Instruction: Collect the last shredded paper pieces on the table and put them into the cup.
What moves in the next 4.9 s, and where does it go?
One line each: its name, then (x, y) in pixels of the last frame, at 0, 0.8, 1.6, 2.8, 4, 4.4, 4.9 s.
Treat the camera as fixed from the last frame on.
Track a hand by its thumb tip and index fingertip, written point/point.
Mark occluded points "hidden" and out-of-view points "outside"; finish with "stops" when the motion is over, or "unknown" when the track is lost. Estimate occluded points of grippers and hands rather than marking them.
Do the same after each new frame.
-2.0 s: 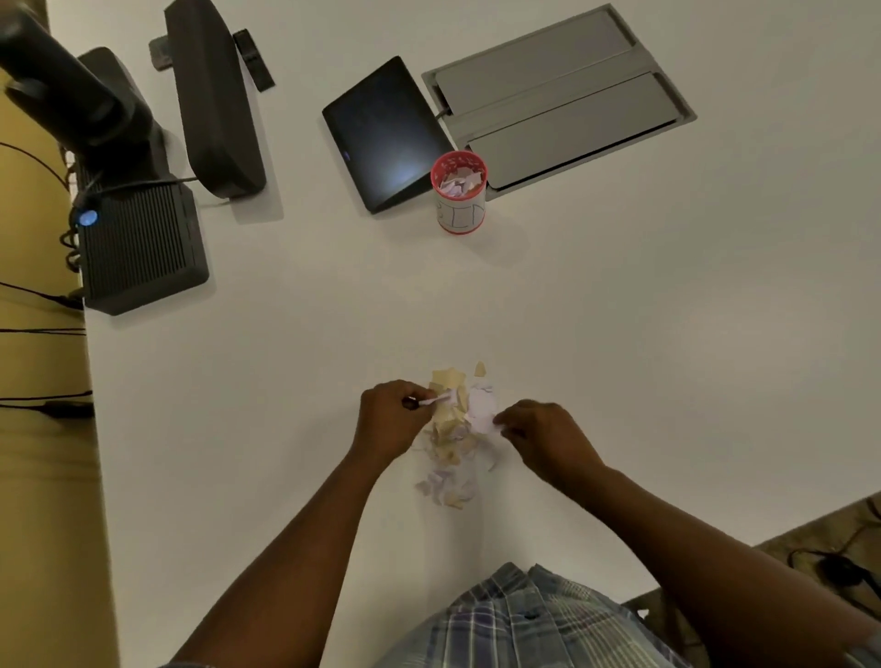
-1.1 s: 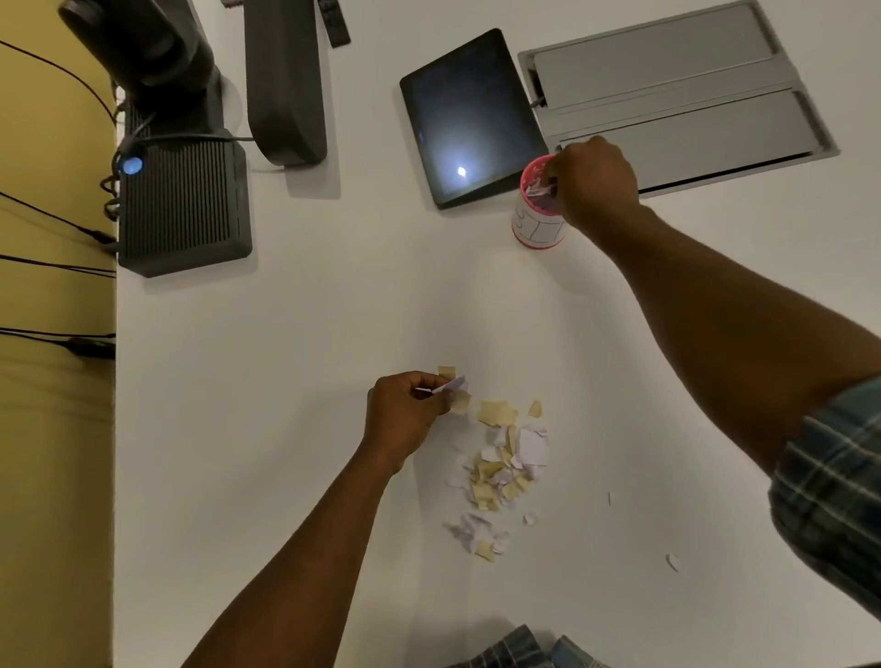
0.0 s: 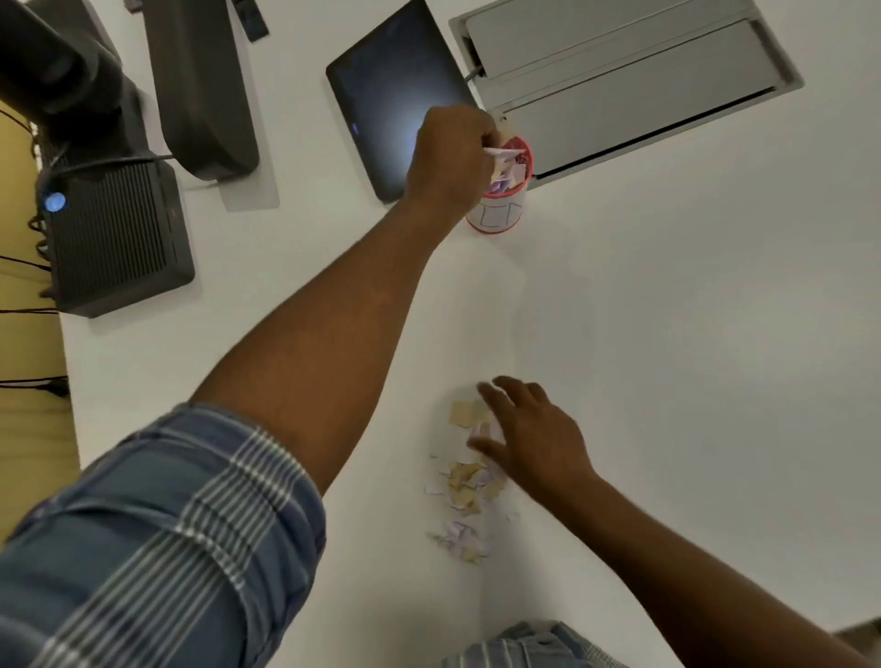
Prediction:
bunch of white and yellow paper shreds: (501, 145) (507, 169) hidden hidden hidden hidden hidden
bunch of white and yellow paper shreds: hidden (496, 440) (488, 165) hidden hidden hidden hidden
bunch of yellow paper shreds: (465, 413) (465, 413) (484, 426) (510, 163) hidden hidden hidden
bunch of white and yellow paper shreds: (469, 483) (469, 483) (469, 483) (466, 480) (484, 156) (477, 173) (498, 175)
bunch of mostly white paper shreds: (460, 541) (460, 541) (460, 541) (460, 541) (460, 541) (460, 541) (465, 521)
left hand: (498, 144)/(491, 144) (502, 170)/(494, 135) (475, 493)/(492, 430) (515, 161)/(499, 133) (478, 382)/(480, 357) (482, 560)/(456, 468) (465, 523)/(467, 524)
right hand: (471, 443)/(480, 385) (512, 438)/(493, 436) (496, 169)/(497, 147) (477, 512)/(457, 466) (499, 134)/(493, 127) (497, 182)/(486, 165) (488, 263)/(489, 252)

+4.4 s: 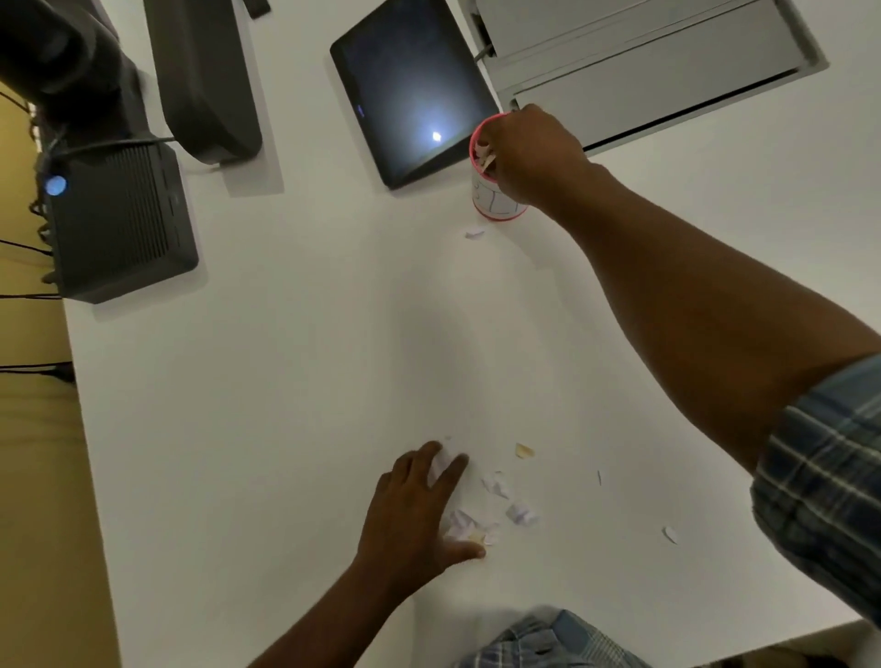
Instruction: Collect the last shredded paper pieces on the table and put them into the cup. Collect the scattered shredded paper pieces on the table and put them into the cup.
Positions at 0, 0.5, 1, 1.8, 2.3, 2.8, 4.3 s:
bunch of white and yellow paper shreds: (486, 157) (509, 159) (509, 159) hidden hidden hidden hidden
bunch of mostly white paper shreds: (464, 528) (470, 514) (445, 449) (506, 138) hidden hidden hidden
bunch of white paper shreds: (513, 507) (513, 507) (513, 507) (542, 420) (564, 356) (540, 156) (486, 133)
left hand: (487, 551)/(462, 459) (470, 514)/(472, 515) (454, 446)/(452, 442) (506, 133)/(493, 137) (524, 151)/(504, 125) (486, 111)/(494, 92) (449, 300)/(461, 283)
right hand: (507, 167)/(496, 149) (497, 251)/(499, 240) (489, 531)/(510, 445) (496, 505)/(479, 502) (536, 354)/(532, 349) (526, 159)/(522, 152) (502, 133)/(495, 111)

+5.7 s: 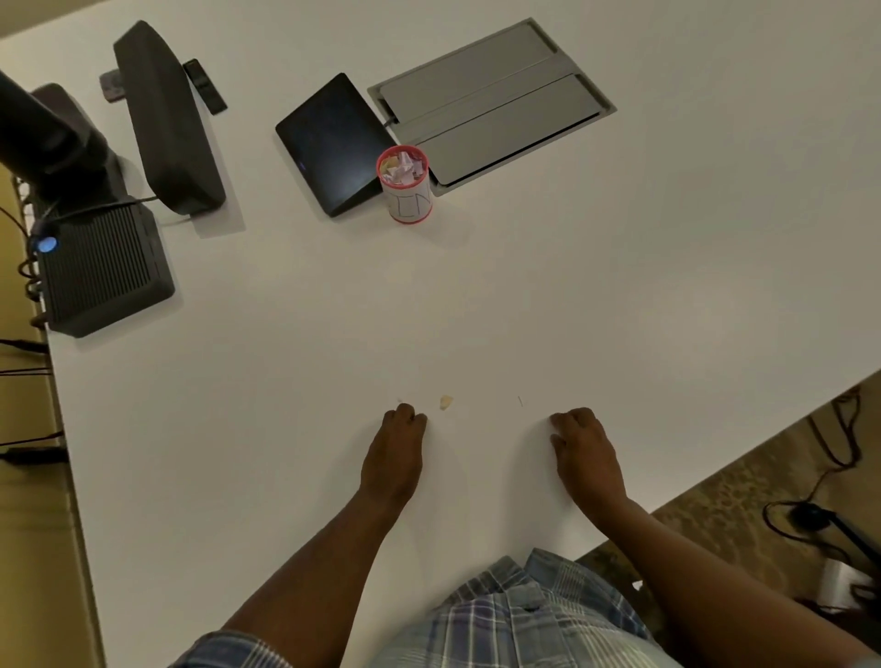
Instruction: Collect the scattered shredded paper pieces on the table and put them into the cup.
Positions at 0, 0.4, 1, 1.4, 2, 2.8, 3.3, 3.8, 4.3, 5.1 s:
small yellow paper scraps: hidden hidden hidden (382, 402) (374, 401) (364, 399) (379, 396) (395, 394) (398, 390) hidden
left hand: (408, 431)/(418, 424) (411, 426)/(419, 422) (406, 420)/(416, 419) (389, 400)/(390, 392) (389, 403)/(403, 401) (372, 404)/(374, 395) (390, 391)/(398, 400) (401, 397)/(404, 388) (394, 398)/(404, 398) (380, 396)/(387, 396)
right hand: (556, 438)/(556, 421) (521, 408)/(517, 390) (443, 410)/(440, 405) (444, 394)/(433, 394) (460, 394)/(449, 388) (441, 365)/(433, 363) (434, 367)/(427, 374) (450, 353)/(441, 356) (453, 364)/(445, 367) (427, 364)/(430, 371)

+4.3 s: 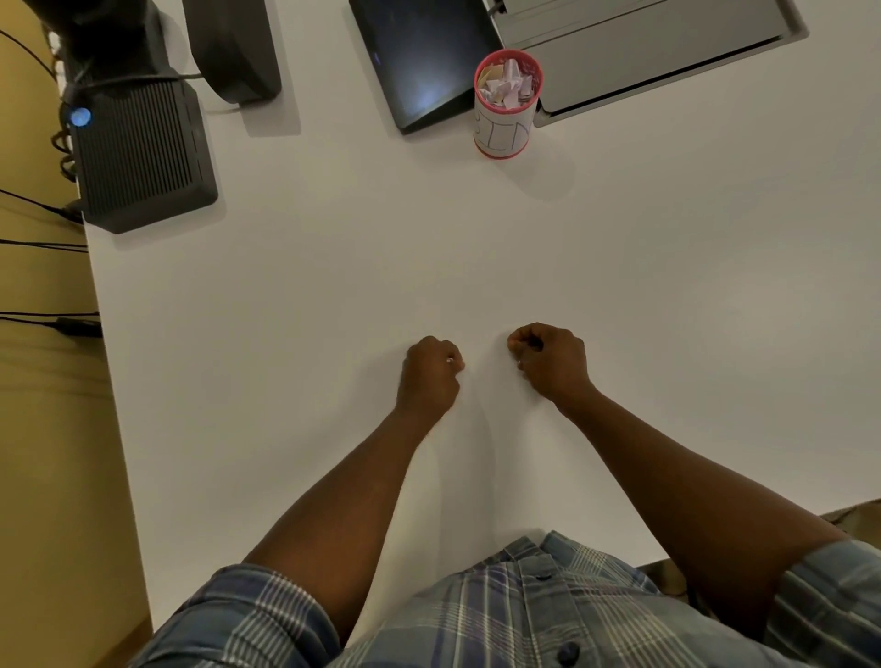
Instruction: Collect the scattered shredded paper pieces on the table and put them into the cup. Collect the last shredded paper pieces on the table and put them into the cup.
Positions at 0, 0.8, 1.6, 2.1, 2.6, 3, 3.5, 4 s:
small yellow paper scraps: (452, 359) hidden (424, 359) hidden hidden hidden hidden hidden
left hand: (445, 367)/(456, 369) (432, 364)/(440, 367) (437, 365)/(435, 350) (443, 370)/(450, 367) (443, 389)/(449, 391) (423, 411)/(426, 408) (436, 375)/(440, 372) (470, 138)/(473, 138)
right hand: (519, 343)/(510, 344) (490, 338)/(490, 345) (515, 330)/(502, 330) (491, 345)/(486, 340) (495, 350)/(483, 346) (536, 347)/(538, 344) (506, 341)/(505, 343) (533, 83)/(526, 89)

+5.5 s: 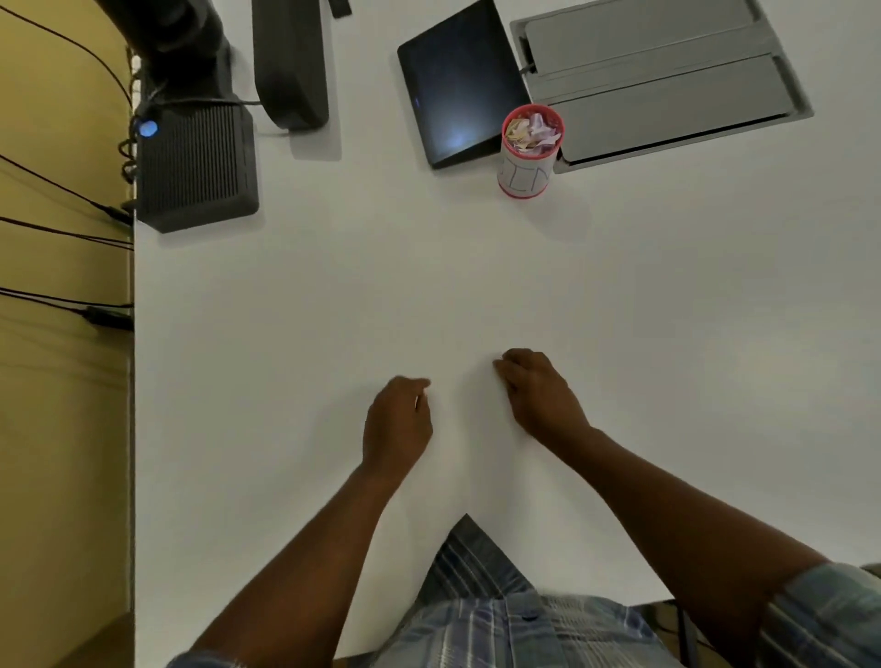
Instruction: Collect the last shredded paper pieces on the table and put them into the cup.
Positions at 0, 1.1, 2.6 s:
left hand: (419, 395)/(426, 382) (411, 442)/(425, 433) (425, 366)/(429, 364)
right hand: (510, 380)/(500, 361) (535, 382)/(523, 369) (510, 362)/(507, 356)

